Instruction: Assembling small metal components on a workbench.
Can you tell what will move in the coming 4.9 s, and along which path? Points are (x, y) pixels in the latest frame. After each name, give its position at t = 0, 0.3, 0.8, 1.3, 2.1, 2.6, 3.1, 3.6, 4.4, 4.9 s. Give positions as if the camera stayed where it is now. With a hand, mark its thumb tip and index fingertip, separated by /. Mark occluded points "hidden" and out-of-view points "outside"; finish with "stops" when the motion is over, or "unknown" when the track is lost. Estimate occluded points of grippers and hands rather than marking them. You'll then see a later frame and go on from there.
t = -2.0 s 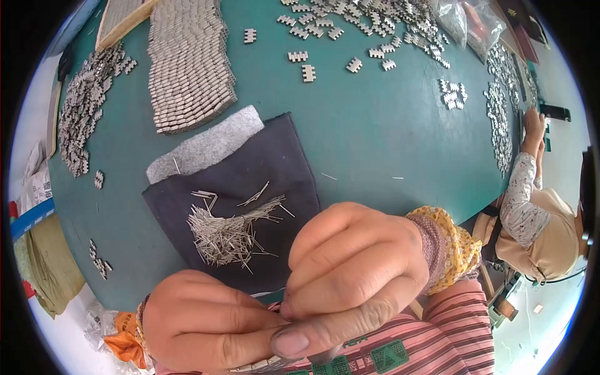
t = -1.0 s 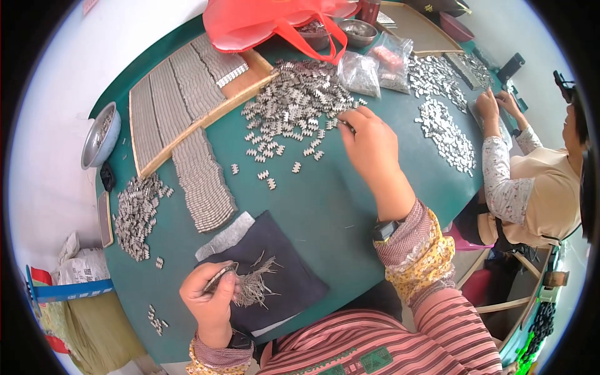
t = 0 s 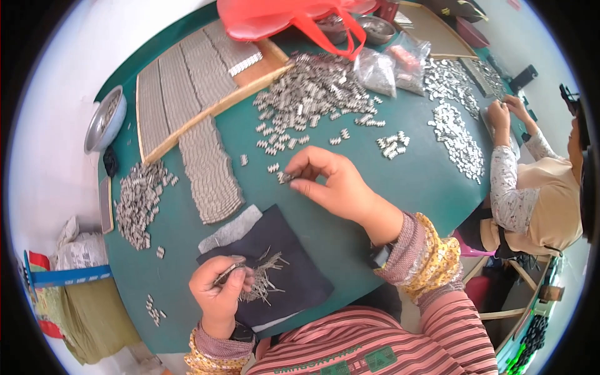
metal watch band strip: (228, 273) (230, 282) (232, 293) (238, 291) (235, 284) (226, 268) (237, 272) (247, 275) (252, 272) (253, 273)
notched metal watch link: (285, 177) (261, 279) (276, 308) hidden hidden hidden hidden hidden hidden hidden
left hand: (237, 266)/(236, 259) (243, 278)/(242, 269) (253, 298)/(246, 284) (265, 304)/(255, 290) (255, 279)/(248, 270) (242, 263)/(234, 256) (254, 266)/(247, 259) (265, 270)/(260, 263) stops
right hand: (296, 184)/(290, 171) (277, 276)/(260, 263) (290, 307)/(272, 300) (278, 283)/(261, 283) (272, 269)/(263, 259) (273, 266)/(263, 263) (273, 259)/(262, 258) (269, 264)/(265, 261) (277, 262)/(268, 258) (281, 261)/(273, 257)

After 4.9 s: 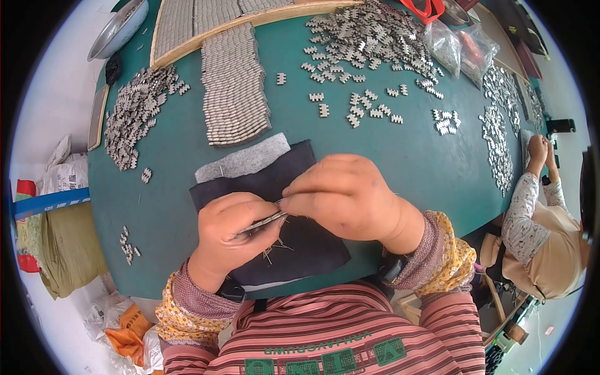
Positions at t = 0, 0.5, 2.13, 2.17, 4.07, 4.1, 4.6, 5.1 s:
metal watch band strip: (262, 222) (260, 222) (247, 213) (246, 213) (251, 223) (250, 223) (250, 227) (243, 225)
notched metal watch link: hidden hidden (364, 103) (366, 102) (286, 184) (285, 184) (271, 217) hidden
left hand: (280, 220)/(278, 209) (277, 221)/(274, 211) (266, 208)/(262, 201) (265, 208)/(262, 201) (270, 222)/(262, 207) (271, 222)/(264, 207) (270, 227)/(265, 213) (267, 217)/(260, 202)
right hand: (303, 214)/(297, 207) (290, 218)/(290, 213) (367, 107)/(368, 98) (366, 108)/(368, 100) (300, 207)/(281, 196) (300, 205)/(281, 197) (285, 217)/(279, 211) (287, 221)/(269, 209)

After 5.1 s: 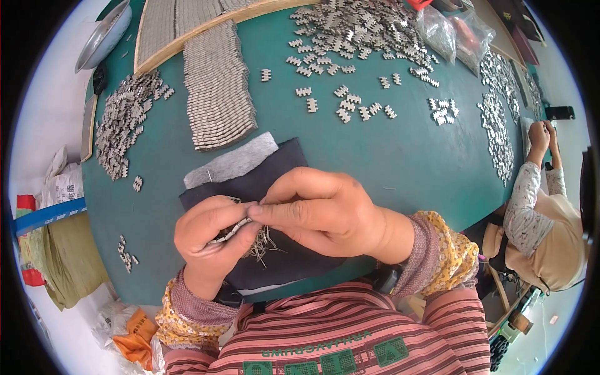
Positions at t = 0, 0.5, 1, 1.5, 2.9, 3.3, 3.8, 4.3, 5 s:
metal watch band strip: (232, 232) (231, 225) (231, 224) (242, 221) (250, 225) (238, 224) (237, 222) (240, 217) (234, 218)
left hand: (258, 221)/(248, 206) (250, 215)/(242, 201) (251, 212)/(243, 201) (262, 210)/(258, 199) (267, 218)/(263, 209) (262, 212)/(256, 205) (261, 214)/(257, 205) (260, 210)/(255, 199) unknown
right hand: (277, 224)/(255, 214) (282, 224)/(265, 215) (281, 211)/(264, 205) (282, 201)/(275, 194) (279, 215)/(267, 206) (284, 214)/(257, 204) (286, 216)/(260, 200) (348, 108)/(351, 97) (361, 101)/(362, 91)

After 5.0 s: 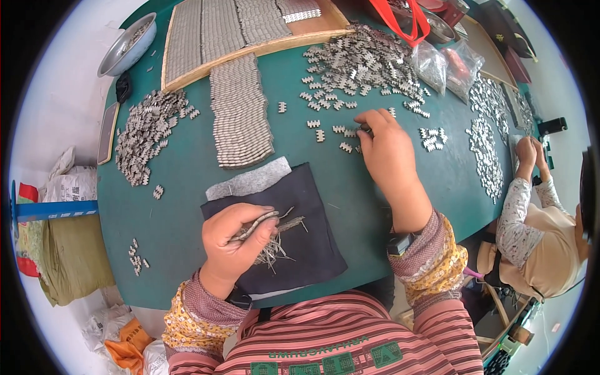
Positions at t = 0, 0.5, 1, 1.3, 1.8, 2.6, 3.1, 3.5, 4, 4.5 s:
metal watch band strip: (250, 227) (246, 227) (255, 238) (256, 240) (255, 235) (255, 237) (255, 238) (255, 235) stops
notched metal watch link: (366, 129) (307, 181) (300, 262) (303, 269) (280, 228) (276, 229) hidden hidden hidden hidden
right hand: (361, 132)/(362, 123) (316, 183)/(314, 157) (324, 279)/(314, 240) (328, 280)/(302, 247) (296, 244)/(283, 240) (305, 246)/(289, 236) (294, 227)/(284, 204) (295, 226)/(284, 218) (296, 224)/(282, 214) (299, 211)/(282, 200)

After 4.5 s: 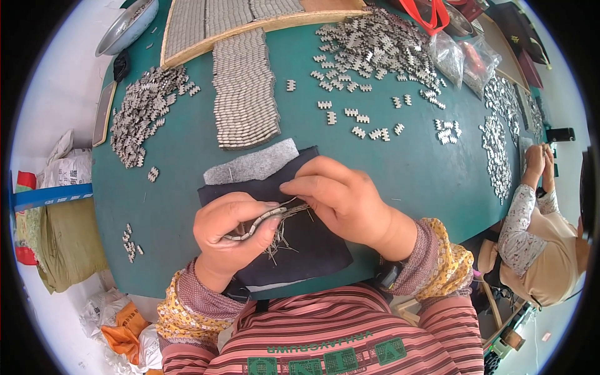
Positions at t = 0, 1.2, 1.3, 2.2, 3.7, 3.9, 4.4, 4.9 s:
metal watch band strip: (257, 222) (265, 224) (265, 224) (264, 232) (311, 344) (338, 346) (283, 330) (249, 218)
left hand: (276, 217)/(272, 207) (284, 220)/(283, 210) (285, 219)/(284, 209) (285, 225)/(281, 216) (276, 353)/(332, 311) (287, 369)/(342, 323) (272, 362)/(307, 328) (233, 212)/(248, 207)
right hand: (306, 199)/(288, 186) (299, 208)/(299, 203) (299, 212)/(301, 204) (297, 228)/(286, 215) (398, 108)/(391, 84) (401, 97)/(396, 79) (465, 104)/(467, 90) (445, 163)/(447, 149)

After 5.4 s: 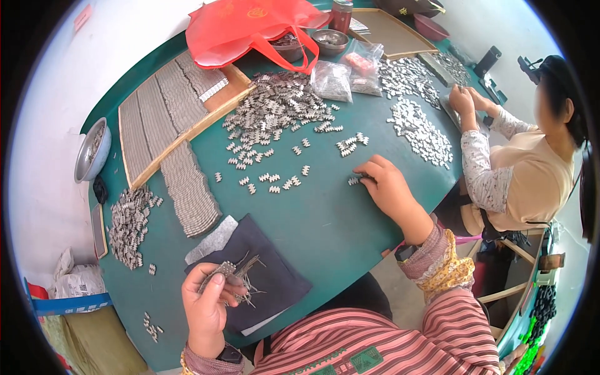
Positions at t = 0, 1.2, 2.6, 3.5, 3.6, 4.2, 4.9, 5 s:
metal watch band strip: (221, 274) (217, 292) (216, 285) (215, 279) stops
notched metal watch link: (354, 181) (353, 182) (353, 182) (353, 182) (353, 182) (332, 193) hidden hidden
small cluster of metal watch links: (352, 144) (352, 144) (352, 144) (344, 153) (344, 153) (340, 191) (349, 199) (349, 199)
left hand: (219, 273)/(220, 268) (232, 293)/(224, 281) (229, 284)/(227, 279) (225, 275)/(223, 270) stops
right hand: (363, 180)/(358, 174) (250, 326)/(227, 308) (288, 204)/(277, 199) (334, 161)/(330, 139) (334, 161)/(329, 141) (343, 208)/(329, 200) (337, 152)/(331, 151) (335, 144)/(328, 142)

